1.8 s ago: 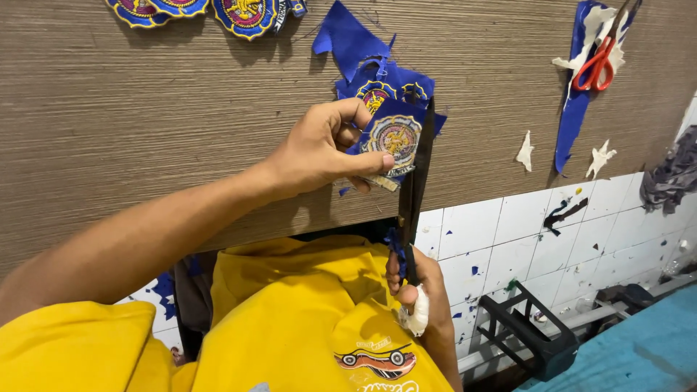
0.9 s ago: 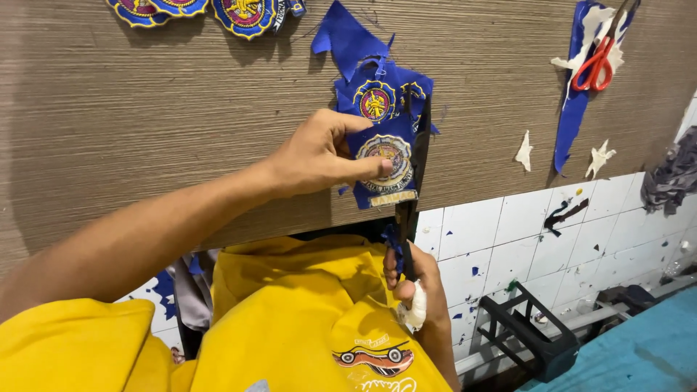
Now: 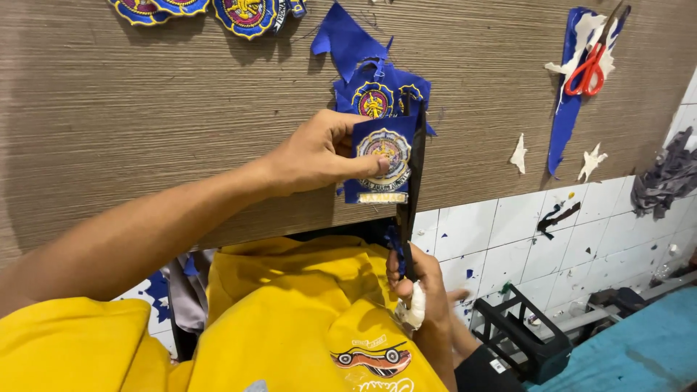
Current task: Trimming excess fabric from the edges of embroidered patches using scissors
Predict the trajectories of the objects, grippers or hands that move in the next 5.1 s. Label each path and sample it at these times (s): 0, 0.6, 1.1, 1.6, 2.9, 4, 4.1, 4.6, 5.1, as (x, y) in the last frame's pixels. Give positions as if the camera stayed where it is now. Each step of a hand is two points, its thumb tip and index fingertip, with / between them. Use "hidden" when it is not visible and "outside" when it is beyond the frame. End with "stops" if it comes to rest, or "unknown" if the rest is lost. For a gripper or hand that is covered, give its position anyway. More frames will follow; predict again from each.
blue embroidered patch: (382, 159) (376, 155) (376, 173) (382, 175) (372, 168) (372, 174) stops
left hand: (389, 167)/(389, 161) (392, 157)/(377, 158) (392, 167)/(361, 170) (391, 169)/(382, 177) (372, 169)/(362, 175) (390, 170)/(341, 173) (388, 174)/(352, 184) (388, 173)/(346, 179) (385, 172)/(345, 175)
right hand: (401, 260)/(392, 273) (404, 291)/(395, 275) (415, 290)/(387, 266) (409, 283)/(384, 263) (426, 307)/(401, 289) (419, 302)/(390, 277) (430, 305)/(392, 286) (424, 300)/(391, 277) (400, 258)/(394, 271)

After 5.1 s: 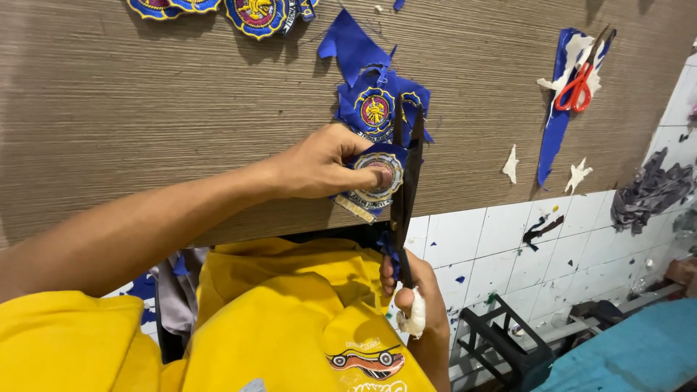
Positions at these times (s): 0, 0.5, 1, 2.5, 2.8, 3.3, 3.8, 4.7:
blue embroidered patch: (375, 180) (366, 185) (363, 184) (359, 187) stops
left hand: (386, 174)/(346, 176) (371, 187)/(351, 189) (378, 176)/(334, 169) (364, 183)/(345, 186) (383, 174)/(346, 181) (386, 180)/(332, 168) (385, 177)/(343, 183) (382, 178)/(353, 189)
right hand: (395, 262)/(389, 275) (417, 305)/(396, 286) (416, 305)/(401, 286) (414, 304)/(397, 287) (414, 306)/(396, 285) (413, 304)/(383, 280) (411, 304)/(384, 277) (418, 303)/(388, 272)

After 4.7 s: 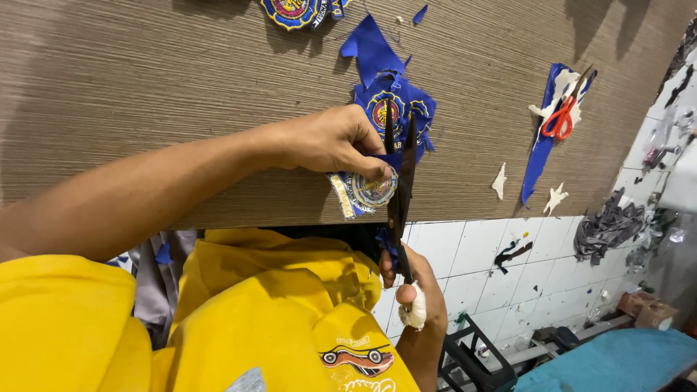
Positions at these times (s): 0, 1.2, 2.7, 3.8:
blue embroidered patch: (369, 186) (377, 190) (401, 133) (388, 138)
large black scissors: (397, 215) (401, 215) (410, 202) (402, 206)
left hand: (391, 176)/(362, 184) (399, 176)/(348, 171) (396, 132)/(391, 121) (397, 161)/(389, 125)
right hand: (418, 296)/(383, 271) (409, 292)/(377, 264) (408, 287)/(383, 264) (419, 292)/(382, 271)

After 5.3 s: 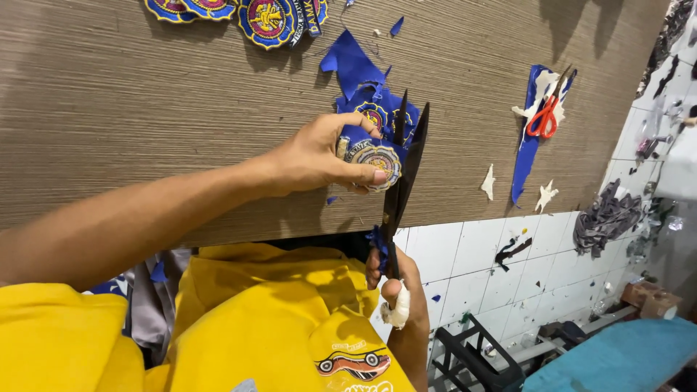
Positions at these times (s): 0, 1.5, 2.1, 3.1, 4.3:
blue embroidered patch: (375, 161) (366, 169) stops
left hand: (383, 179)/(378, 147) (365, 190)/(382, 138) (364, 190)/(383, 140) (378, 175)/(384, 125) (373, 169)/(379, 117)
right hand: (401, 292)/(373, 270) (403, 303)/(379, 286) (395, 301)/(380, 283) (392, 291)/(373, 271) (398, 296)/(372, 275)

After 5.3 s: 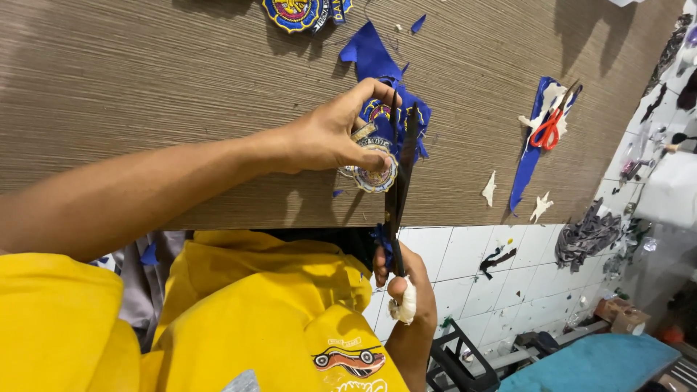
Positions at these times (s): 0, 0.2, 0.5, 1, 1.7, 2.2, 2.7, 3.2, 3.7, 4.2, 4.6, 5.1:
blue embroidered patch: (374, 166) (373, 164) (376, 167) (375, 168) (378, 166) (383, 161) (390, 143) (398, 119) (401, 163) (402, 157) stops
large black scissors: (393, 211) (393, 208) (392, 207) (393, 209) (393, 202) (395, 192) (414, 207) (397, 226) (396, 232) (393, 232) (395, 227) (395, 221)
left hand: (391, 164)/(401, 109) (392, 164)/(399, 108) (390, 167)/(396, 113) (390, 168)/(397, 115) (394, 165)/(397, 115) (391, 161)/(395, 109) (394, 165)/(394, 116) (395, 146)/(389, 115) (392, 181)/(356, 169) (393, 172)/(379, 168) (393, 170)/(366, 160) (392, 171)/(376, 160)
right hand: (406, 282)/(376, 267) (396, 284)/(376, 262) (395, 285)/(370, 266) (396, 288)/(370, 262) (395, 282)/(370, 257) (378, 263)/(368, 250) (372, 262)/(372, 246) (391, 299)/(372, 281) (399, 310)/(372, 290) (405, 312)/(376, 295) (406, 307)/(377, 290) (402, 301)/(374, 279)

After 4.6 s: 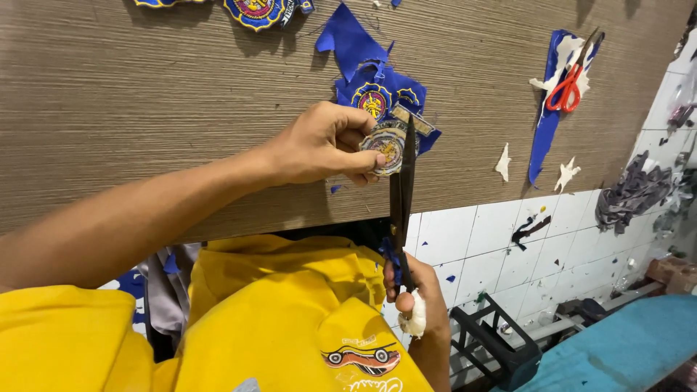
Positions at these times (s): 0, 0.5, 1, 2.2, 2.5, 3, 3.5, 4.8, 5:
blue embroidered patch: (389, 147) (387, 147) (386, 146) (380, 150) (378, 150) (378, 152) (374, 153) (379, 146) (381, 149)
large black scissors: (400, 218) (398, 212) stops
left hand: (385, 162)/(355, 156) (384, 164)/(366, 154) (383, 161)/(372, 152) (385, 171)/(374, 171) (386, 170)/(382, 173) (384, 169)/(379, 169) (368, 171)/(373, 178) (388, 146)/(353, 146) (385, 153)/(351, 153)
right hand: (415, 302)/(389, 283) (408, 297)/(384, 273) (404, 292)/(384, 271) (401, 266)/(384, 265) (398, 290)/(379, 264) (400, 287)/(379, 263) (396, 290)/(384, 267) (398, 287)/(389, 271) (396, 294)/(382, 273)

